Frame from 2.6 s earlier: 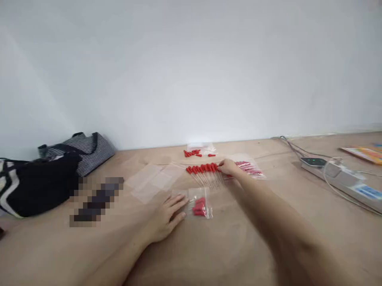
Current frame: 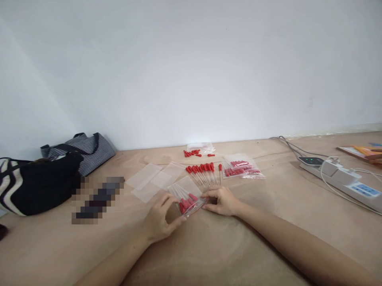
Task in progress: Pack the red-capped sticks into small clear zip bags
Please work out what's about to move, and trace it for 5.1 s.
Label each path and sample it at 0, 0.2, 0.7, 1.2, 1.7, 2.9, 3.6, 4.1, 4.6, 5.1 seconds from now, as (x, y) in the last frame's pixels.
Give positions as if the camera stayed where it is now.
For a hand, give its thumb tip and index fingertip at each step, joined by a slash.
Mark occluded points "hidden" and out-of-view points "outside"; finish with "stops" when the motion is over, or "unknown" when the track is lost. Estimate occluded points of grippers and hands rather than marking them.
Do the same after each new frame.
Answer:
small clear zip bag: (187, 199) (184, 196) (184, 194) (184, 193) (185, 193) (184, 191) stops
left hand: (182, 215)/(181, 203) (182, 214)/(184, 211) (181, 209)/(183, 215) (180, 209)/(183, 214) (178, 208)/(180, 211) (176, 206)/(180, 208) (175, 203)/(177, 209) (174, 202)/(177, 207) (176, 207)/(179, 204) (175, 205)/(178, 204)
right hand: (205, 208)/(199, 199) (201, 210)/(197, 201) (196, 200)/(194, 195) (190, 205)/(187, 199) (197, 208)/(195, 196) (192, 211)/(187, 204) (191, 214)/(185, 204) (186, 217)/(181, 203) (202, 199)/(196, 192) (195, 194)/(199, 198)

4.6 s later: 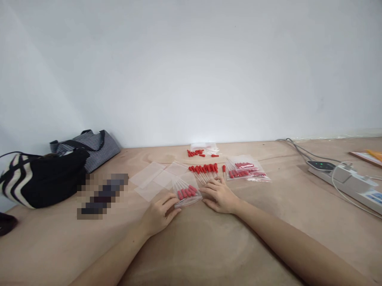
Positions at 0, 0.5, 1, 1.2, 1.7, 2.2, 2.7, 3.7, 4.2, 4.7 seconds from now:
small clear zip bag: (186, 191) (185, 189) (185, 188) (185, 188) (185, 189) (185, 190) (183, 193) (173, 170) stops
small clear zip bag: (156, 184) (156, 184) (156, 184) (156, 184) (156, 184) (156, 184) (156, 184) (156, 184) (154, 181) (146, 183)
left hand: (179, 207)/(181, 204) (177, 205)/(180, 204) (177, 200)/(180, 201) (188, 199)/(192, 200) (184, 199)/(188, 202) (173, 205)/(174, 208) (172, 207)/(174, 209) (164, 170)/(163, 169) (150, 189)/(144, 185) (132, 182)/(133, 182)
right hand: (204, 200)/(198, 192) (198, 195)/(201, 198) (200, 193)/(201, 196) (199, 195)/(200, 198) (202, 195)/(202, 199) (201, 196)/(201, 197) (193, 196)/(187, 193) (209, 191)/(205, 191) (224, 170)/(226, 170) (223, 169)/(225, 162)

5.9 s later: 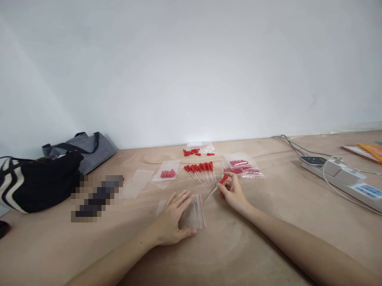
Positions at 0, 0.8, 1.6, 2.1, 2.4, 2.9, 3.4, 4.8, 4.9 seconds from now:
small clear zip bag: (182, 211) (189, 205) (194, 205) (194, 204) (193, 205) (192, 205) stops
red-capped stick: (216, 188) (207, 198) (200, 209) (196, 205) (196, 208) (193, 206) (193, 206) (193, 206) hidden
red-capped stick: (213, 172) (213, 172) (213, 172) (213, 172) (213, 172) (212, 172) (215, 168) (199, 205) (196, 206)
left hand: (194, 230)/(194, 196) (204, 220)/(202, 191) (189, 221)/(194, 198) (187, 221)/(193, 204) unknown
right hand: (218, 184)/(223, 175) (211, 194)/(213, 189) (211, 202)/(208, 202) (207, 198)/(207, 200) (206, 201)/(207, 202) (209, 165)/(210, 164) (214, 157)/(215, 159) (210, 200)/(211, 200) (207, 202)/(206, 203)

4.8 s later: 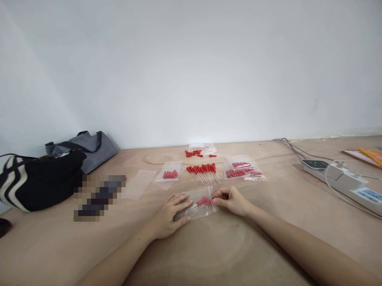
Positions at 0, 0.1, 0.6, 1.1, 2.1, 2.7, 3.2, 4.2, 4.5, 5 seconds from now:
red-capped stick: (215, 174) (215, 174) (215, 174) (214, 173) (211, 202) (200, 208) hidden hidden hidden hidden
red-capped stick: hidden hidden hidden hidden (215, 173) (215, 173) (216, 173) (221, 187) (218, 186) (206, 195)
right hand: (213, 201)/(214, 202) (211, 203)/(210, 204) (209, 201)/(214, 207) (210, 167)/(212, 168) (219, 195)/(224, 196) (208, 213)/(212, 203) (210, 174)/(211, 175) (225, 172)/(229, 174) (225, 175)/(229, 177) (211, 190)/(213, 191)

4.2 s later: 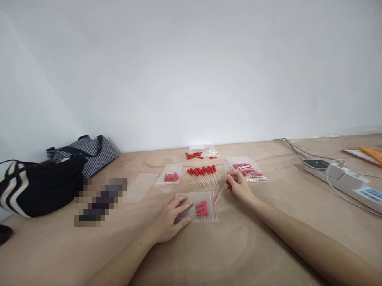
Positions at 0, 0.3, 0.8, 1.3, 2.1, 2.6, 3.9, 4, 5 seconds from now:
small clear zip bag: (195, 207) (195, 207) (194, 207) (194, 207) (195, 207) (196, 206) (194, 206) (194, 206) (185, 200)
red-capped stick: (223, 189) (220, 188) (208, 197) (199, 203) hidden hidden hidden hidden hidden
red-capped stick: (217, 175) (217, 175) (217, 175) (217, 175) (216, 174) (222, 186) (197, 200) (196, 201) hidden
right hand: (226, 174)/(230, 175) (226, 177)/(230, 179) (213, 193)/(215, 193) (202, 200)/(203, 205) (214, 167)/(214, 168) (229, 173)/(229, 174) (204, 196)/(205, 196) (202, 197)/(205, 198) (203, 206)/(204, 208)

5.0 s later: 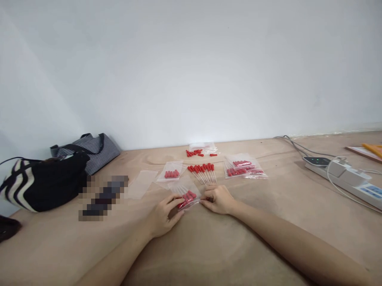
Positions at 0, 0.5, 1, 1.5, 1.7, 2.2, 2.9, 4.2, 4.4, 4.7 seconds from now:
small clear zip bag: (185, 196) (186, 192) (185, 190) (184, 189) (185, 189) (185, 189) (185, 191) (188, 198) (186, 193) (171, 167)
left hand: (182, 212)/(189, 202) (175, 206)/(183, 206) (174, 202)/(179, 202) (174, 199)/(178, 200) (177, 200)/(182, 200) (183, 199)/(188, 198) (188, 199)/(191, 201) (187, 199)/(181, 198) (183, 192)/(179, 195) (166, 165)/(165, 164)
right hand: (202, 202)/(203, 204) (203, 199)/(204, 201) (199, 197)/(199, 198) (201, 196)/(200, 196) (199, 198)/(199, 197) (197, 197)/(196, 197) (196, 200)/(197, 202) (203, 206)/(203, 210) (202, 208)/(199, 210) (203, 207)/(200, 206)

